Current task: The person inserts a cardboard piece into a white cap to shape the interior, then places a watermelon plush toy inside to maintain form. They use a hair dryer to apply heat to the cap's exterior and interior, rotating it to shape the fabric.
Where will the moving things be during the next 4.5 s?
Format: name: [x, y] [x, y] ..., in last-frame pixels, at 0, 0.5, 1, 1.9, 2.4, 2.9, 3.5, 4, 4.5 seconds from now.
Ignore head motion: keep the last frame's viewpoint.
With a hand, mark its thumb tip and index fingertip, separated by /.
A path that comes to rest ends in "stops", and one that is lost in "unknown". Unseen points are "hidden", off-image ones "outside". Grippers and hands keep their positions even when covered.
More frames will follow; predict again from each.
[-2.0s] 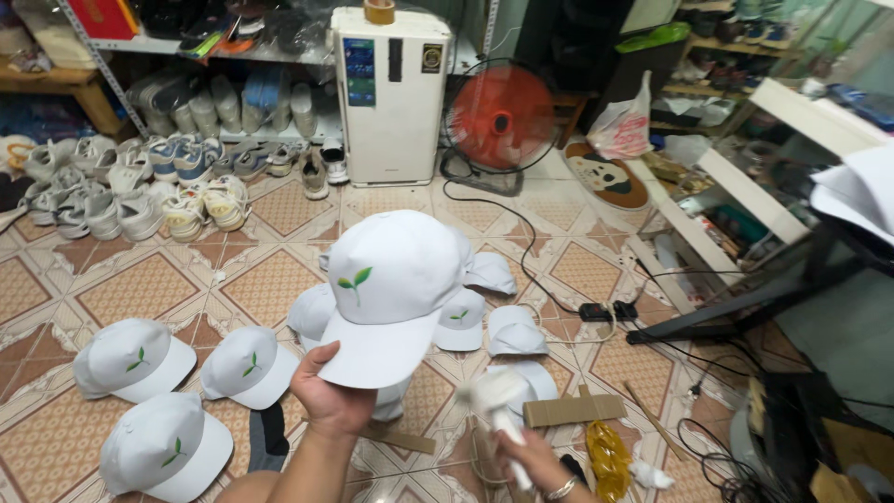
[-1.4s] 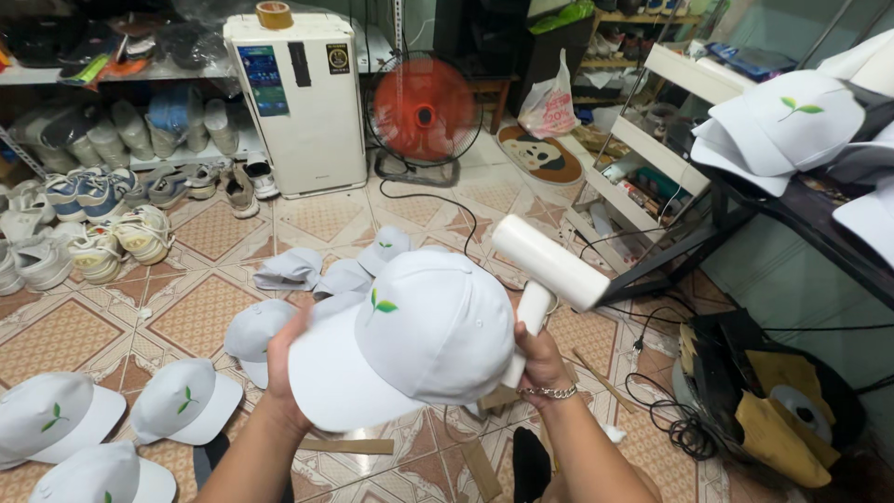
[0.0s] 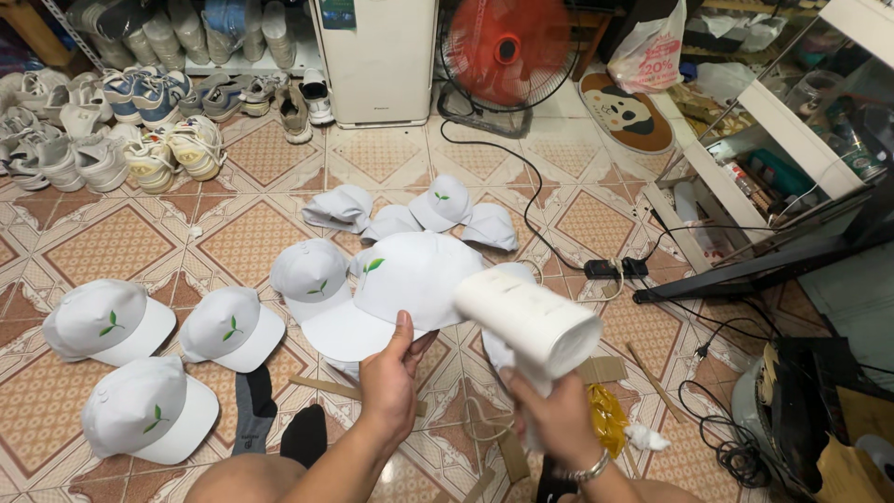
white handheld steamer (hair dryer): [528, 330] [525, 332] [515, 340] [498, 359] [534, 322] [500, 355] [578, 322] [533, 330] [522, 335]
left hand: [402, 316]/[418, 309] [405, 320]/[422, 316] [401, 321]/[419, 321] [402, 321]/[418, 321] [404, 324]/[419, 321] [402, 321]/[419, 321] [426, 325]/[427, 319] [443, 346]/[443, 347] [449, 352]/[449, 344]
right hand: [506, 376]/[512, 372] [501, 379]/[504, 366] [498, 392]/[504, 377] [491, 393]/[512, 356] [506, 382]/[512, 380] [493, 396]/[504, 363] [547, 362]/[557, 350] [512, 383]/[521, 371] [502, 384]/[510, 374]

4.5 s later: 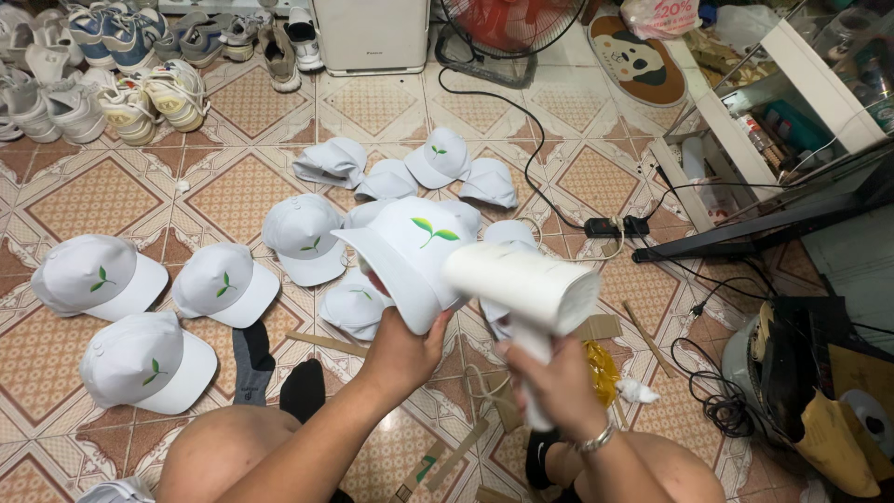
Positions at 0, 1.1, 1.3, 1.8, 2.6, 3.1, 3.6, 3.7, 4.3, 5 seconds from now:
white handheld steamer (hair dryer): [522, 296] [521, 305] [554, 267] [544, 286] [540, 284] [507, 299] [522, 292] [533, 273] [532, 284] [545, 278]
left hand: [448, 312]/[447, 305] [435, 320]/[439, 308] [438, 321]/[442, 311] [439, 326]/[443, 311] [435, 323]/[435, 320] [432, 315]/[435, 312] [428, 316]/[429, 311] [432, 314]/[435, 305] [428, 317]/[434, 304] [427, 330]/[433, 316]
right hand: [501, 345]/[509, 336] [509, 348]/[515, 324] [530, 323]/[528, 322] [533, 327]/[524, 315] [517, 343]/[518, 330] [506, 352]/[516, 315] [505, 345]/[512, 317] [508, 334]/[510, 316] [524, 333]/[520, 313] [543, 327]/[535, 310]

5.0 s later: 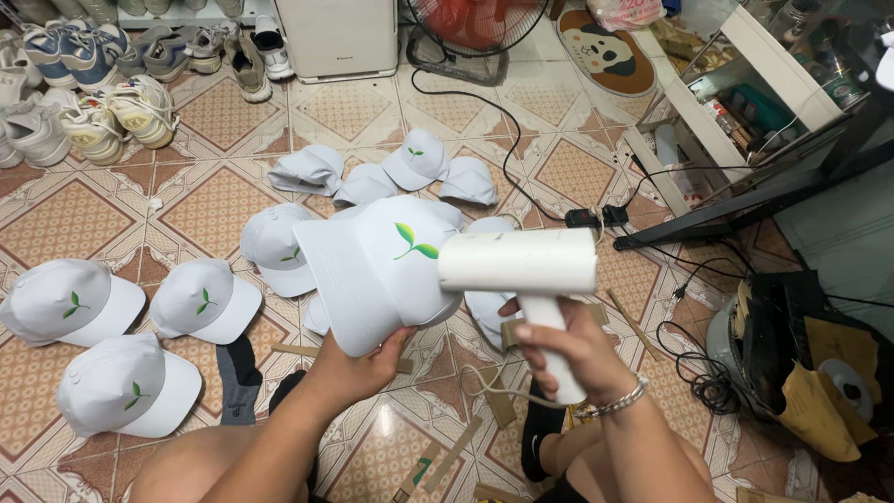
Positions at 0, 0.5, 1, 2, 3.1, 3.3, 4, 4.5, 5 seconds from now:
white cap with green sprout logo: [380, 270] [377, 270] [363, 261] [442, 302] [450, 296] [422, 267] [418, 267] [423, 279] [429, 252]
white handheld steamer (hair dryer): [521, 272] [528, 257] [493, 307] [585, 244] [592, 251] [584, 259] [527, 289] [515, 278] [496, 296]
watermelon plush toy: hidden hidden hidden hidden hidden [384, 214] [382, 228] [378, 255] [382, 251]
left hand: [409, 334]/[415, 320] [405, 329]/[410, 317] [399, 320]/[405, 308] [448, 382]/[455, 360] [393, 334]/[404, 302] [392, 321]/[393, 293] [393, 342]/[397, 315] [405, 350]/[413, 332] [406, 355]/[425, 305]
right hand: [522, 321]/[514, 305] [520, 322]/[512, 308] [495, 357]/[495, 325] [559, 286]/[545, 277] [554, 289]/[558, 282] [547, 305]/[550, 295] [527, 349]/[528, 316] [501, 341]/[504, 327] [497, 350]/[503, 320]

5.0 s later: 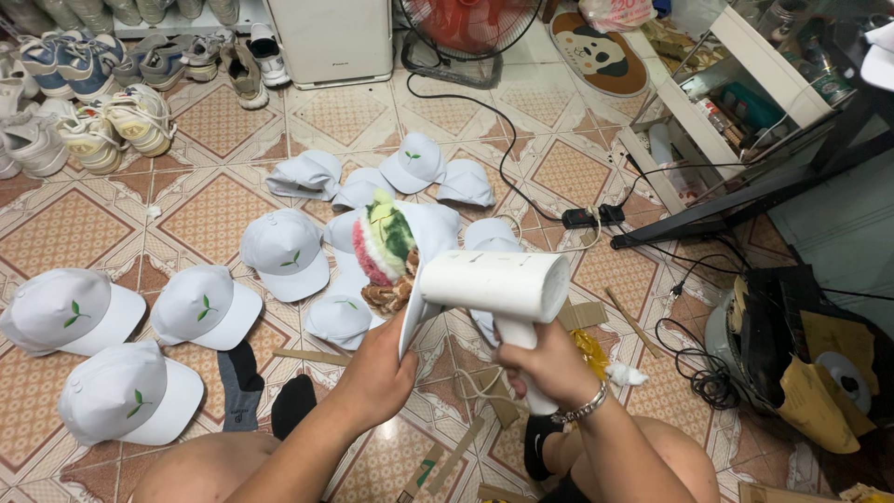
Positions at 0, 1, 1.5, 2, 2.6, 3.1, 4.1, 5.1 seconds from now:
white cap with green sprout logo: [430, 249] [418, 267] [412, 278] [406, 273] [388, 278] [380, 258] [387, 251] [483, 312]
white handheld steamer (hair dryer): [497, 292] [479, 329] [490, 306] [501, 281] [484, 296] [486, 297] [483, 304] [615, 261]
watermelon plush toy: [384, 249] [382, 250] [373, 257] [363, 250] [338, 258] [319, 247] [328, 235] [438, 241]
left hand: [409, 352]/[428, 301] [401, 338]/[413, 316] [398, 333]/[407, 313] [394, 330]/[400, 319] [396, 331]/[388, 300] [402, 326]/[394, 287] [409, 335]/[402, 298] [387, 338]/[442, 314]
right hand: [499, 345]/[505, 316] [494, 351]/[496, 295] [494, 346]/[493, 299] [504, 343]/[503, 300] [470, 354]/[478, 329] [454, 361]/[463, 350] [458, 366]/[467, 354] [583, 281]/[553, 272]

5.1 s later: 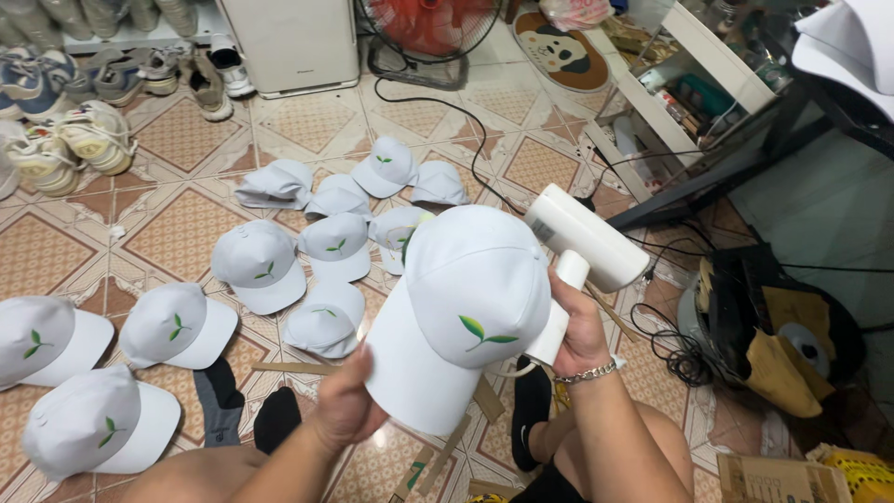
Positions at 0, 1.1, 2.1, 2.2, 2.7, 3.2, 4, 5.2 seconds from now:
white cap with green sprout logo: [458, 307] [438, 323] [362, 277] [365, 277] [382, 282] [401, 290] [437, 346] [386, 295]
white handheld steamer (hair dryer): [584, 249] [560, 259] [493, 299] [483, 306] [504, 277] [552, 249] [509, 260] [513, 285]
watermelon plush toy: [408, 240] [389, 252] [299, 255] [302, 255] [319, 267] [331, 254] [367, 290] [324, 250]
left hand: [362, 340]/[417, 313] [399, 329]/[415, 317] [346, 292]/[355, 290] [360, 295]/[365, 298] [381, 314]/[385, 311] [373, 313]/[381, 304] [397, 341]/[421, 337] [361, 298]/[376, 293]
right hand: [554, 270]/[525, 264] [524, 299]/[500, 275] [490, 369]/[493, 339] [486, 368]/[488, 336] [492, 347]/[499, 329] [514, 302]/[528, 295] [498, 307]/[471, 301] [519, 354]/[517, 328]

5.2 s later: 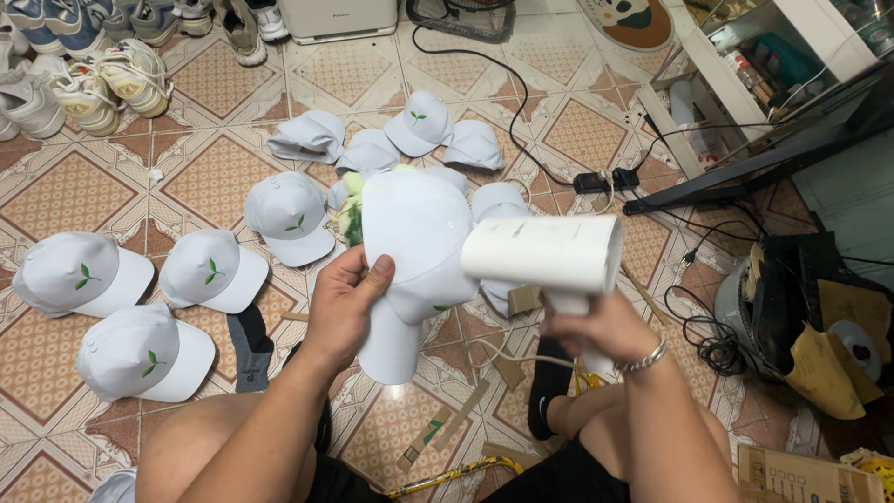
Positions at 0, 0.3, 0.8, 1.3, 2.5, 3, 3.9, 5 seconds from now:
white handheld steamer (hair dryer): [543, 260] [528, 278] [543, 246] [530, 263] [526, 279] [545, 251] [511, 294] [512, 287]
watermelon plush toy: [351, 210] [347, 210] [343, 211] [338, 205] [356, 215] [345, 208] [335, 212] [331, 219]
right hand: [544, 332]/[543, 305] [543, 344]/[539, 309] [540, 322]/[541, 299] [536, 330]/[537, 308] [536, 343]/[532, 309] [540, 331]/[544, 304] [538, 352]/[530, 313] [525, 349]/[524, 317]

